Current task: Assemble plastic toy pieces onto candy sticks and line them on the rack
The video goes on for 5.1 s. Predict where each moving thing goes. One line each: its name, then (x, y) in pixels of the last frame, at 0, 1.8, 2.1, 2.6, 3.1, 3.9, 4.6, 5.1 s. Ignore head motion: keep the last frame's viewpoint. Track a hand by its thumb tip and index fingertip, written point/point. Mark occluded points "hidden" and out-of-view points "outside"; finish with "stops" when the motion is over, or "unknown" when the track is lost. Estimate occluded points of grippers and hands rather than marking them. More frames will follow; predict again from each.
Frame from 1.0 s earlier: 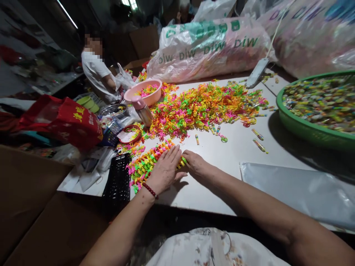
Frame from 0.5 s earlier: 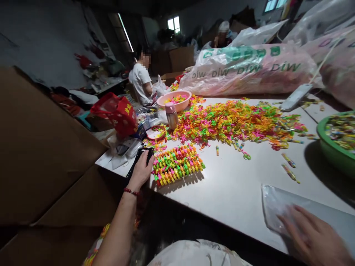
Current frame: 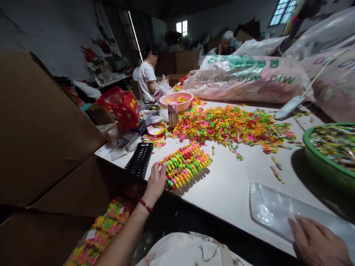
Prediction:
bundle of colorful toy candy sticks: (185, 165) (203, 170) (203, 170) (203, 170) (203, 170) (203, 170) (204, 169) (209, 162)
clear plastic bag: (294, 218) outside (324, 218) (305, 230) (274, 199) (238, 143) (226, 144) (217, 145)
left hand: (164, 166)/(163, 162) (279, 227)/(279, 220) (255, 202)/(253, 208) (244, 215)/(238, 213) (225, 164)/(229, 165) (208, 130)/(203, 134) (199, 148)/(199, 155) (196, 155)/(195, 162)
right hand: (293, 225)/(290, 224) (292, 168)/(300, 178) (249, 192)/(250, 206) (300, 210)/(304, 220) (263, 206)/(262, 209) (243, 153)/(244, 152) unknown

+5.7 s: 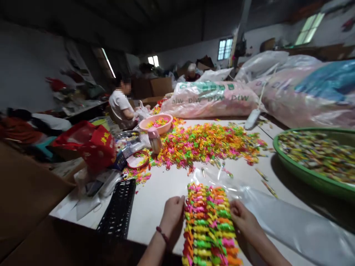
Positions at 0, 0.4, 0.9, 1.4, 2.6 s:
bundle of colorful toy candy sticks: (209, 225) (210, 238) (211, 237) (208, 241) (208, 231)
clear plastic bag: (211, 185) (210, 182) (214, 184) (209, 188) (211, 195)
left hand: (186, 196)/(184, 210) (189, 185)/(187, 188) (186, 186)/(185, 194) (181, 209)/(182, 214) (190, 196)/(190, 204)
right hand: (224, 212)/(226, 210) (221, 189)/(222, 196) (229, 200)/(228, 206) (234, 230)/(231, 235) (223, 222)/(218, 217)

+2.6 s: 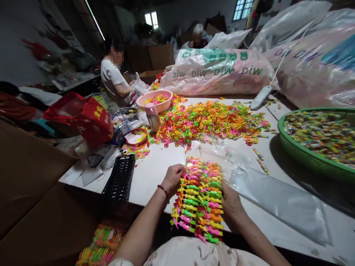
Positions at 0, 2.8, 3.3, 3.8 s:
bundle of colorful toy candy sticks: (200, 198) (197, 191) stops
clear plastic bag: (206, 170) (197, 183) stops
left hand: (186, 171)/(185, 177) (142, 133)/(140, 130) (139, 136)/(134, 136) (147, 146)/(143, 152)

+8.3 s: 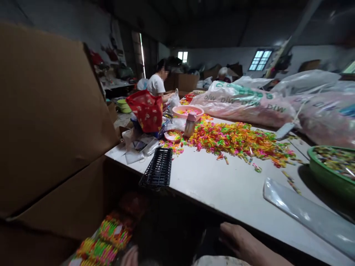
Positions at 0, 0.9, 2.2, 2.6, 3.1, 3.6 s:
handful of colorful plastic toy pieces: (175, 149) (179, 146) (176, 145) (174, 144) (165, 143) (195, 143)
left hand: (148, 232)/(154, 229) (185, 153)/(176, 149) (189, 156)/(190, 155) (192, 158)/(192, 156) (196, 159)/(194, 159) (193, 153)/(194, 156)
right hand: (219, 234)/(226, 242) (183, 147)/(181, 145) (188, 144)/(188, 145) (179, 148)/(180, 148) (170, 147)/(167, 146) (200, 141)/(202, 140)

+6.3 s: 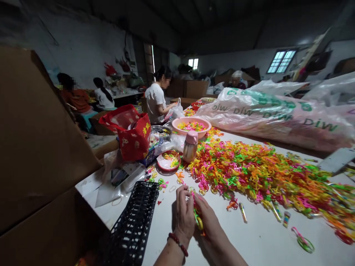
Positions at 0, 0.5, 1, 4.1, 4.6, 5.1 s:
handful of colorful plastic toy pieces: (197, 214) (199, 173) (199, 152) hidden hidden hidden
left hand: (188, 197)/(192, 195) (191, 196)/(192, 203) (193, 198)/(193, 205) outside outside/(340, 217) outside/(320, 263)

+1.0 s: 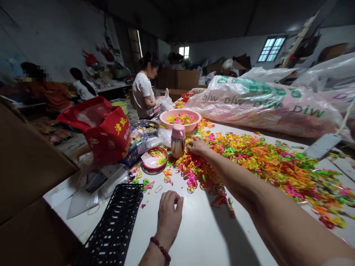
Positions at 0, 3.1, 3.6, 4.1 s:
handful of candy sticks: hidden outside (352, 235) outside
left hand: (180, 198)/(180, 205) outside (350, 251)/(328, 205) outside/(308, 255)
right hand: (187, 145)/(189, 143) outside (342, 215)/(338, 212) outside/(301, 258)

